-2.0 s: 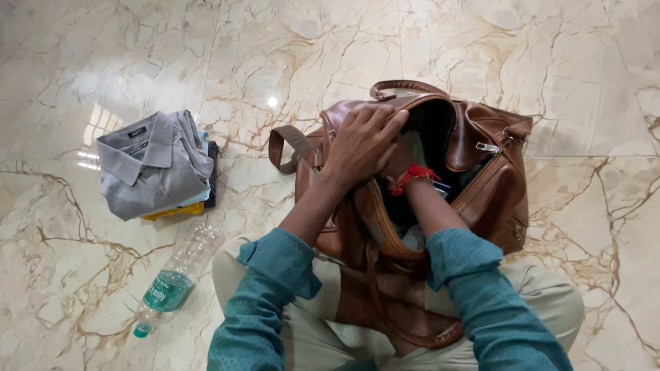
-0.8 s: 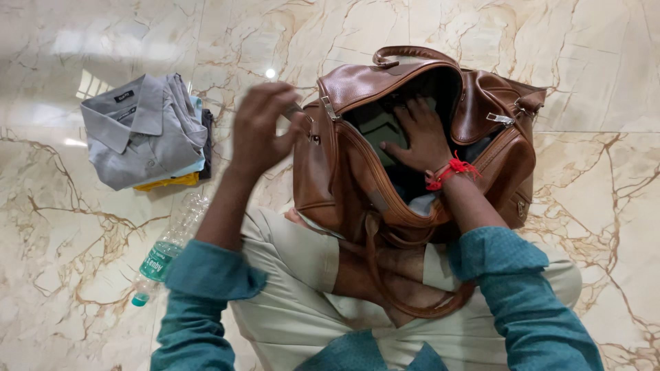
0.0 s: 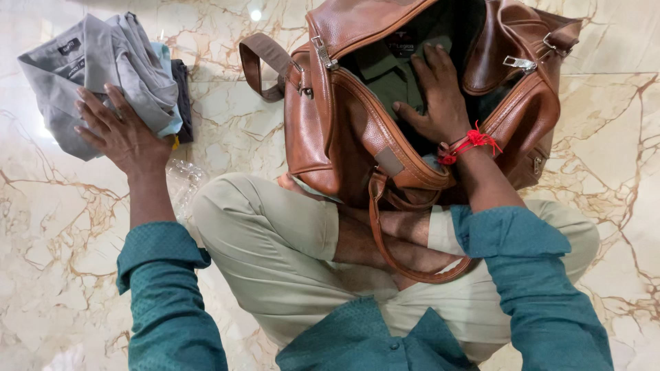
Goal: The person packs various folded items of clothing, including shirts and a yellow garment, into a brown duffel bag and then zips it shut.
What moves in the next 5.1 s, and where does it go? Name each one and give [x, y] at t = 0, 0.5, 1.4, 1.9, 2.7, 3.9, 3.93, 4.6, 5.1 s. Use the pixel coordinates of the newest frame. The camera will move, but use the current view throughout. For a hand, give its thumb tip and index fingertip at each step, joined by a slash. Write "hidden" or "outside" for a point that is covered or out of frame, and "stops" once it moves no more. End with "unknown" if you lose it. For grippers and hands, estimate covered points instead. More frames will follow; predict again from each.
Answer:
brown leather duffel bag: [421, 98] [421, 98] [421, 98] [421, 98] [421, 98] [421, 98] [421, 98] [421, 98] [435, 102]
folded light gray dress shirt: [98, 85] [100, 87] [110, 96] [113, 97] [122, 96] [127, 99] [141, 100] [471, 86] [423, 109]
folded olive green shirt: [397, 74] [398, 88] [395, 103] [400, 104] [392, 98] [470, 43] stops
left hand: [174, 133]/[105, 88] [146, 131]/[115, 90] [156, 123]/[111, 84] [138, 127]/[106, 88] [146, 136]/[124, 100] [65, 115]/[53, 74] [76, 115]/[65, 71] [422, 81]/[439, 62] [405, 150]/[420, 132]
right hand: [396, 104]/[415, 57] [400, 104]/[418, 56] [406, 101]/[418, 62] [413, 98]/[425, 66] [408, 95]/[418, 61] [431, 109]/[437, 78] [433, 112]/[437, 83] [478, 64]/[490, 48] [474, 70]/[479, 52]

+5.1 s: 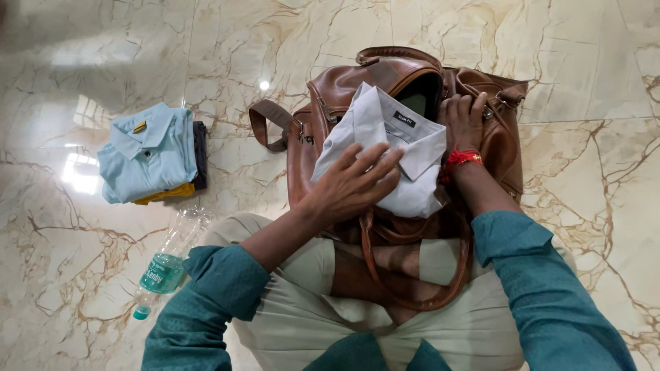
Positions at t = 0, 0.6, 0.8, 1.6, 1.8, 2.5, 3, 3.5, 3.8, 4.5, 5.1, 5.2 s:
brown leather duffel bag: [410, 144] [405, 134] [412, 126] [419, 125] [421, 122] [419, 126] [430, 124] [424, 137] [422, 135] [399, 137] stops
folded light gray dress shirt: [387, 149] [391, 142] [420, 135] [449, 111] [452, 112] [457, 111] [433, 123] [443, 133] [450, 129] stops
left hand: [379, 188]/[392, 171] [392, 172]/[395, 162] [422, 156]/[424, 147] [459, 139]/[458, 132] [459, 146]/[463, 133] [467, 157]/[470, 119] [462, 147]/[469, 130] [469, 159]/[475, 112] [434, 191]/[447, 156] [185, 192]/[143, 157] [166, 185]/[142, 155] [163, 181]/[143, 155]
right hand: [449, 116]/[452, 101] [473, 92]/[481, 97] [489, 59]/[499, 56] [498, 47]/[507, 47] [496, 45]/[505, 45] [515, 122]/[539, 96] [544, 112]/[542, 103] [528, 121]/[535, 102] [531, 114]/[545, 102] [492, 117]/[524, 76] [518, 67]/[523, 84] [516, 67]/[521, 83]

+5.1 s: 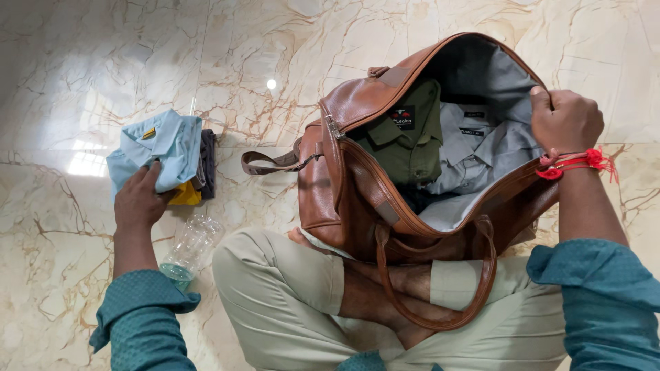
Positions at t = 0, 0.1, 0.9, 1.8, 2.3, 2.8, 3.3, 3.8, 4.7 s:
brown leather duffel bag: [423, 160] [423, 160] [421, 158] [423, 161] [426, 162] [425, 164] [425, 164] [423, 175] [426, 162]
folded light blue polo shirt: [155, 157] [155, 156] [157, 156] [156, 150] [127, 129] [146, 65] [283, 54] [488, 80] [473, 125]
left hand: [178, 194]/[156, 164] [175, 191]/[157, 163] [176, 190]/[163, 166] [162, 188]/[158, 165] [120, 148]/[115, 142] [117, 79]/[119, 73] [262, 61]/[261, 61] [471, 138]/[481, 87] [466, 171]/[497, 138]
right hand: [541, 97]/[544, 113] [539, 96]/[542, 112] [521, 106]/[532, 120] [518, 112]/[530, 121] [516, 113]/[529, 121] [509, 115]/[526, 121] [510, 115]/[520, 121] [521, 112]/[523, 116] [526, 111]/[526, 118]

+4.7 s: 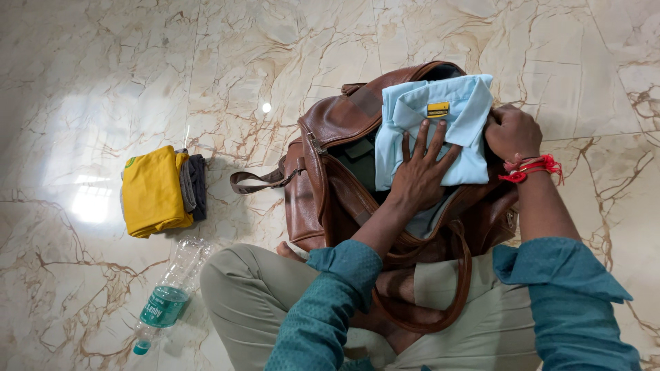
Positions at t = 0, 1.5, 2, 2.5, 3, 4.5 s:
folded light blue polo shirt: [433, 132] [442, 138] [436, 147] stops
folded olive green shirt: [361, 160] [361, 160] [385, 148] [383, 151] [386, 150] [380, 161]
left hand: [436, 176]/[461, 142] [470, 164]/[466, 156] [415, 166]/[404, 133] [402, 172]/[399, 146] [376, 140]/[375, 130] [408, 168]/[386, 117]
right hand: [487, 113]/[489, 119] [475, 104]/[484, 104] [439, 124]/[440, 118] [411, 181]/[421, 148] [422, 171]/[432, 144] [408, 151]/[422, 112]

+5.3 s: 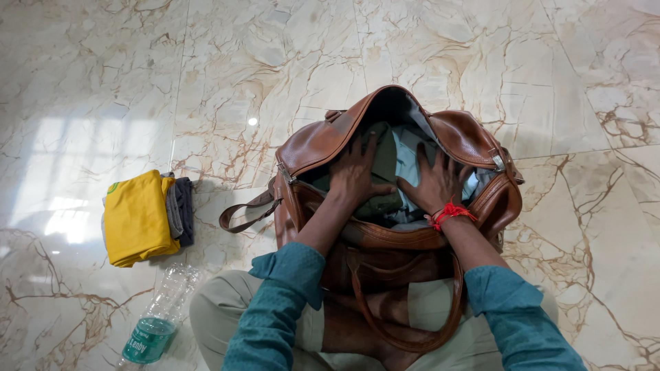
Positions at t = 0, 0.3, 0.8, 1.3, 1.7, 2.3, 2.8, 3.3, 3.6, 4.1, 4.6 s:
folded light blue polo shirt: [423, 168] [423, 170] [426, 171] [429, 182] stops
folded yellow shirt: [139, 218] [139, 218] [139, 218] [139, 218] [139, 218] [139, 218] [127, 220] [126, 218] [128, 219] [126, 220] [124, 208]
folded olive green shirt: [371, 173] [372, 175] [376, 179] [353, 198] stops
left hand: [394, 196]/[370, 135] [390, 207]/[365, 143] [389, 209]/[363, 144] [366, 205]/[347, 146] [270, 161]/[258, 141] [234, 216]/[211, 194] [160, 233]/[128, 231] [160, 227]/[132, 233] [168, 243]/[128, 234] [154, 243]/[137, 242] [114, 233]/[100, 228]
right hand: [399, 181]/[421, 144] [398, 181]/[427, 139] [402, 189]/[421, 153] [416, 180]/[443, 133] [430, 135]/[462, 111] [454, 203]/[454, 194] [462, 200]/[461, 197] [454, 199]/[453, 195] [451, 200]/[449, 195] [448, 201]/[447, 197] [454, 200]/[452, 195]

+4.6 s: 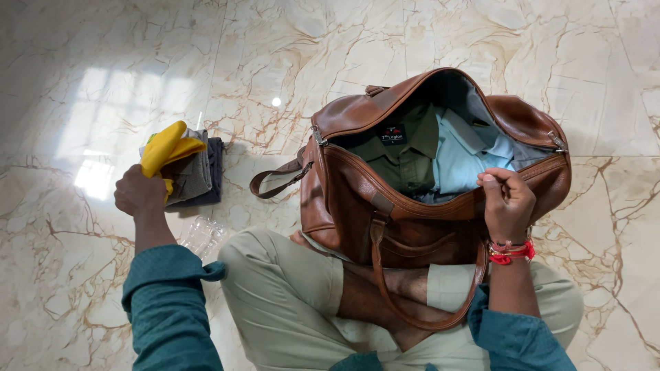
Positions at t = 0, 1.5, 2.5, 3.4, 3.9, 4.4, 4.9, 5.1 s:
folded yellow shirt: [168, 153] [331, 114] [400, 154] [464, 148] [465, 134] [468, 135] stops
left hand: [154, 177]/[141, 171] [399, 136]/[391, 126] [354, 104]/[365, 100] [444, 160]/[424, 129] [473, 238]/[474, 229] [486, 258]/[503, 243] [484, 262]/[494, 245] [485, 262]/[492, 244]
right hand: [488, 176]/[487, 171] [381, 134]/[360, 130] [428, 134]/[399, 120] [461, 131]/[463, 114] [470, 119]/[472, 99] [467, 124]/[485, 100] [432, 141]/[451, 110] [433, 137]/[458, 110]

